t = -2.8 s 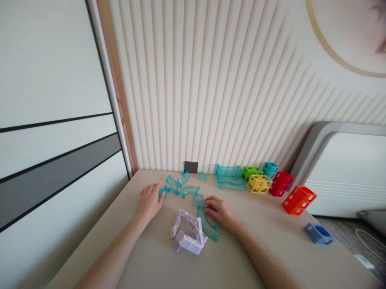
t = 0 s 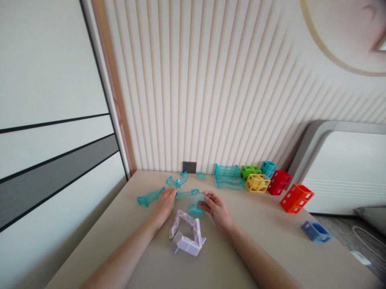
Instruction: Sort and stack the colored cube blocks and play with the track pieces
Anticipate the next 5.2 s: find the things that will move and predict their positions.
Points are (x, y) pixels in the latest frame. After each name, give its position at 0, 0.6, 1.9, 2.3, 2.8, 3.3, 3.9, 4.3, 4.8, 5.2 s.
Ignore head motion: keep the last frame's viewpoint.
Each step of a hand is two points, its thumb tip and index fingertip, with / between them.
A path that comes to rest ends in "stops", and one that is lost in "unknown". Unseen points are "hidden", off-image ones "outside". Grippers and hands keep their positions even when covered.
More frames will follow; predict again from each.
teal curved track piece: (200, 196) (202, 190) (195, 194) (196, 191) (194, 192) (193, 191) (194, 190) (194, 190) (205, 187) (203, 189)
teal curved track piece: (186, 193) (190, 195) (193, 197) (194, 194) (193, 194) (193, 193) (193, 192) (193, 192) (204, 190) (202, 192)
left hand: (173, 195)/(178, 197) (177, 198)/(184, 195) (177, 198)/(185, 188) (181, 199)/(183, 185) (185, 199)/(182, 188) (185, 198)/(181, 189) (185, 198)/(181, 189) (186, 198)/(182, 189) (171, 195)/(176, 189) (169, 196)/(173, 194)
right hand: (206, 197)/(205, 194) (208, 194)/(209, 187) (199, 202)/(204, 189) (202, 198)/(205, 189) (199, 199)/(203, 190) (199, 199)/(203, 187) (200, 196)/(204, 187) (199, 196)/(203, 189) (210, 191)/(213, 190) (209, 194)/(212, 188)

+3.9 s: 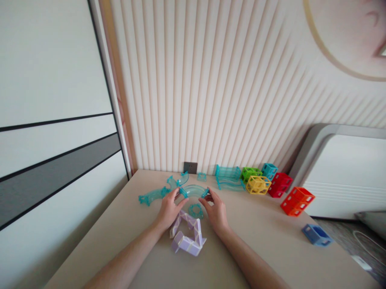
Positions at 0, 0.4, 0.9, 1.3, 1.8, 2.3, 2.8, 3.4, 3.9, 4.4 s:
teal curved track piece: (195, 190) (195, 190) (206, 188) (204, 190) (203, 191) (203, 192) (208, 194) (208, 194) (206, 195) (204, 194)
teal curved track piece: (194, 193) (194, 193) (205, 190) (203, 193) (202, 194) (202, 195) (208, 197) (208, 197) (205, 197) (204, 196)
teal curved track piece: (172, 183) (172, 183) (172, 183) (171, 184) (168, 185) (172, 184) (196, 177) (217, 186) (221, 190) (221, 189)
left hand: (186, 198)/(182, 189) (186, 199)/(183, 190) (172, 195)/(177, 189) (170, 196)/(174, 195) (170, 190)/(172, 187) (173, 188)/(174, 188) (200, 181)/(198, 179) (215, 188)/(217, 184) (200, 197)/(204, 194) (203, 200)/(203, 182)
right hand: (201, 196)/(205, 188) (200, 196)/(204, 190) (211, 192)/(214, 191) (210, 195)/(213, 189) (209, 196)/(211, 190) (209, 198)/(212, 193) (208, 197)/(215, 181) (216, 191)/(220, 183) (216, 189)/(222, 187) (217, 189)/(223, 186)

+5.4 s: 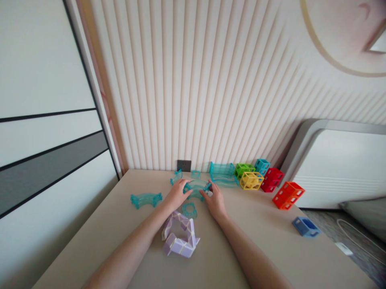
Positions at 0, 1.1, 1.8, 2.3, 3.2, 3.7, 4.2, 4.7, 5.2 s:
left hand: (191, 190)/(191, 183) (190, 193)/(190, 186) (189, 195)/(189, 187) (190, 197)/(188, 186) (187, 197)/(186, 183) (190, 194)/(186, 189) (189, 197)/(185, 192) (189, 196)/(184, 193) (166, 194)/(166, 201)
right hand: (202, 189)/(206, 180) (203, 194)/(206, 184) (203, 194)/(205, 190) (202, 197)/(207, 190) (203, 194)/(206, 188) (202, 197)/(206, 192) (203, 198)/(207, 192) (203, 198)/(206, 193) (210, 198)/(213, 194)

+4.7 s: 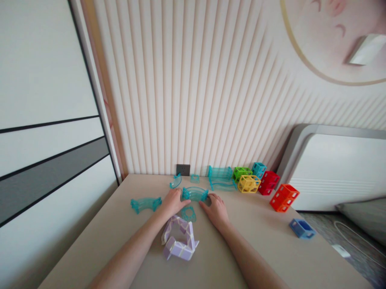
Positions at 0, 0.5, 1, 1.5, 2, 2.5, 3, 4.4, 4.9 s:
teal curved track piece: (195, 194) (203, 195) (219, 197) (226, 195) stops
teal curved track piece: (195, 197) (203, 198) (219, 199) (226, 197) stops
teal curved track piece: (195, 191) (203, 192) (220, 193) (227, 192) stops
teal curved track piece: (146, 203) (146, 203) (146, 203) (146, 203) (146, 203) (146, 203) (150, 201) (155, 201) (155, 200)
teal curved track piece: (146, 206) (146, 206) (146, 206) (146, 206) (146, 206) (146, 206) (152, 205) (155, 204) (155, 204)
teal square ring plate: (188, 214) (188, 214) (188, 214) (188, 214) (188, 214) (188, 214) (189, 205) (193, 179) (196, 199)
teal square ring plate: (195, 178) (195, 178) (195, 178) (195, 178) (195, 178) (195, 178) (195, 178) (193, 180) (196, 202)
left hand: (188, 200)/(183, 197) (166, 198)/(165, 205) (167, 201)/(165, 210) (171, 203)/(169, 212) (173, 205)/(171, 213) (175, 210)/(175, 216) (153, 197)/(154, 194) (157, 204)/(156, 200) (157, 204)/(157, 200)
right hand: (202, 202)/(205, 196) (209, 202)/(212, 198) (226, 203)/(228, 198) (233, 201)/(235, 197) (234, 204)/(237, 200) (198, 215)/(195, 212) (192, 212)/(188, 204) (193, 183)/(193, 181) (196, 205)/(196, 201)

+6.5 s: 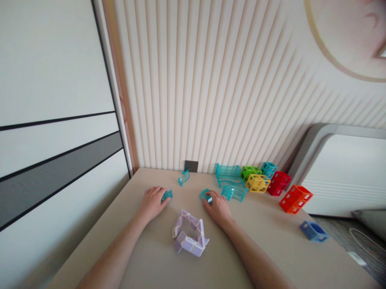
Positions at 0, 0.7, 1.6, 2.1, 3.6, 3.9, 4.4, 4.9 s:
teal curved track piece: (166, 193) (166, 193) (166, 194) (167, 194) (182, 192) (185, 193) (188, 191) (189, 190)
teal curved track piece: (166, 197) (166, 197) (166, 197) (167, 197) (182, 195) stops
teal square ring plate: (206, 194) (205, 195) (265, 199) stops
teal square ring plate: (205, 197) (205, 197) (265, 202) stops
left hand: (167, 197)/(167, 193) (168, 197)/(167, 192) (167, 197)/(167, 192) (168, 197)/(168, 193) (177, 196)/(179, 190) (179, 199)/(182, 190) (179, 200)/(176, 192) (176, 199)/(175, 195)
right hand: (206, 199)/(205, 195) (205, 201)/(205, 195) (260, 202)/(266, 197) (261, 203)/(269, 196) (190, 200)/(191, 188) (192, 200)/(191, 191) (195, 197)/(196, 190) (196, 195)/(198, 191)

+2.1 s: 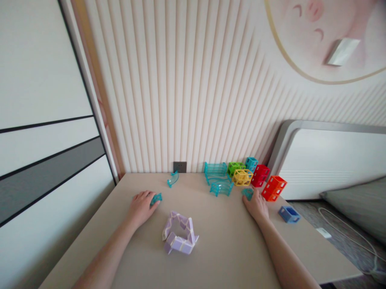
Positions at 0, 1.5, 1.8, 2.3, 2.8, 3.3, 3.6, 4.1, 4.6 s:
teal curved track piece: (156, 197) (172, 193) (174, 194) (177, 192) (179, 190) (176, 192) stops
teal curved track piece: (156, 201) (172, 196) (175, 197) stops
left hand: (157, 200)/(157, 196) (166, 198)/(169, 192) (169, 201)/(172, 192) (168, 202)/(165, 194) (166, 201)/(164, 197) (168, 201)/(164, 192) (168, 201)/(164, 192) (168, 201)/(164, 195) (168, 201)/(164, 197)
right hand: (246, 196)/(252, 188) (180, 201)/(180, 188) (181, 200)/(180, 191) (185, 197)/(185, 190) (185, 195)/(187, 190) (183, 198)/(184, 192) (183, 198)/(184, 192) (184, 199)/(184, 189) (184, 199)/(186, 186)

